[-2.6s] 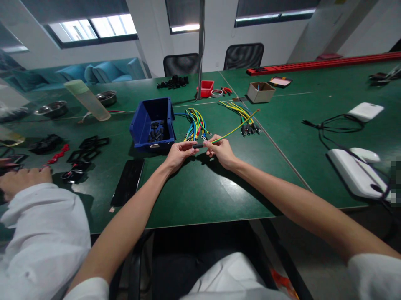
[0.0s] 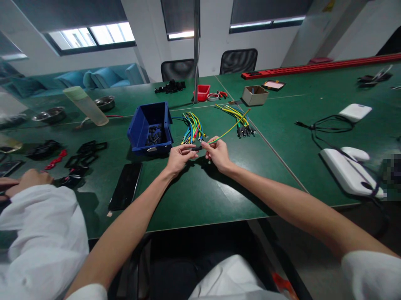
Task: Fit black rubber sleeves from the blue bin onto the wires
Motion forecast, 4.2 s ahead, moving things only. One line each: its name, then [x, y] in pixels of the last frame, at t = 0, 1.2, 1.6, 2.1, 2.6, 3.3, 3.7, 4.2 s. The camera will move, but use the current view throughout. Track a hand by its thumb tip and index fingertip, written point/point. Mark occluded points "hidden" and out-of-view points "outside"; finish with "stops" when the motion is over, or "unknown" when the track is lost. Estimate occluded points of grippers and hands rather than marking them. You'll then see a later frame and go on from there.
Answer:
yellow-green wire: [229, 131] [223, 126] [210, 120] [201, 117] [215, 111] [241, 104] [238, 99] [243, 102]
black rubber sleeve: [197, 148] [197, 150] [198, 151] [202, 144] [217, 137] [244, 130] [248, 126] [249, 126]
left hand: [198, 152]/[197, 147] [199, 153]/[194, 156] [200, 158]/[198, 162] [192, 152]/[193, 152] [173, 141]/[164, 139] [173, 143]/[166, 146] stops
right hand: [202, 142]/[208, 144] [198, 148]/[203, 134] [199, 146]/[200, 136] [202, 146]/[198, 136] [214, 137]/[212, 127] [240, 133]/[243, 121] [248, 127]/[248, 115] [249, 127]/[251, 115]

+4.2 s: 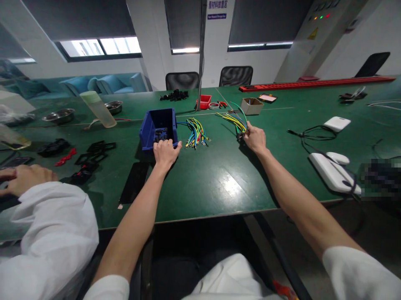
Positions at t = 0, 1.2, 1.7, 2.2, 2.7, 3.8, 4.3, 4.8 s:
yellow-green wire: [242, 112] [242, 117] [239, 117] [234, 119] [232, 120] [232, 120] hidden hidden
left hand: [180, 143]/[173, 146] [148, 170]/[138, 167] [164, 130]/[163, 128] [169, 138]/[166, 136] [165, 139]/[168, 137] [167, 138]/[169, 136] [167, 138]/[168, 137] [167, 136]/[166, 135]
right hand: [247, 133]/[248, 122] [248, 134]/[246, 132] [245, 134]/[244, 133] [243, 135]/[240, 134] [234, 138]/[232, 138] [205, 138]/[209, 138] [208, 135]/[209, 135] [210, 136]/[210, 137]

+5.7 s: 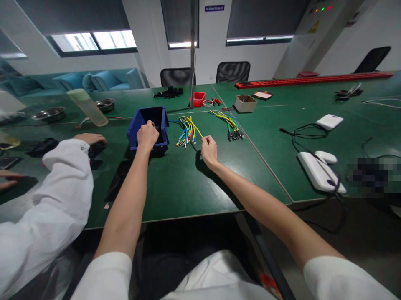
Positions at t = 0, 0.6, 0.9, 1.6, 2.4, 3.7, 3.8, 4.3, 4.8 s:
yellow-green wire: [196, 127] [204, 127] [202, 123] [207, 124] [214, 125] [214, 132] [215, 132] [222, 136] [220, 138]
black rubber sleeve: [153, 124] [152, 136] [156, 138] [159, 140] [181, 147] stops
left hand: [155, 129]/[153, 126] [155, 136]/[155, 133] [160, 138]/[160, 134] [162, 140]/[163, 136] [185, 150]/[181, 146] [187, 153]/[184, 153] stops
right hand: [205, 138]/[202, 142] [208, 137]/[204, 140] [204, 137]/[203, 139] [202, 137]/[203, 140] [199, 139]/[203, 139] [194, 142]/[198, 142] [194, 142]/[198, 142] [193, 144]/[198, 144] [191, 145]/[197, 145]

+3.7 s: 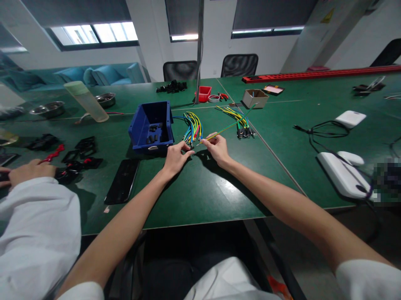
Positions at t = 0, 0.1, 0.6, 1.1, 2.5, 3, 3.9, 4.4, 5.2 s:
yellow-green wire: [224, 129] [225, 129] [233, 134] stops

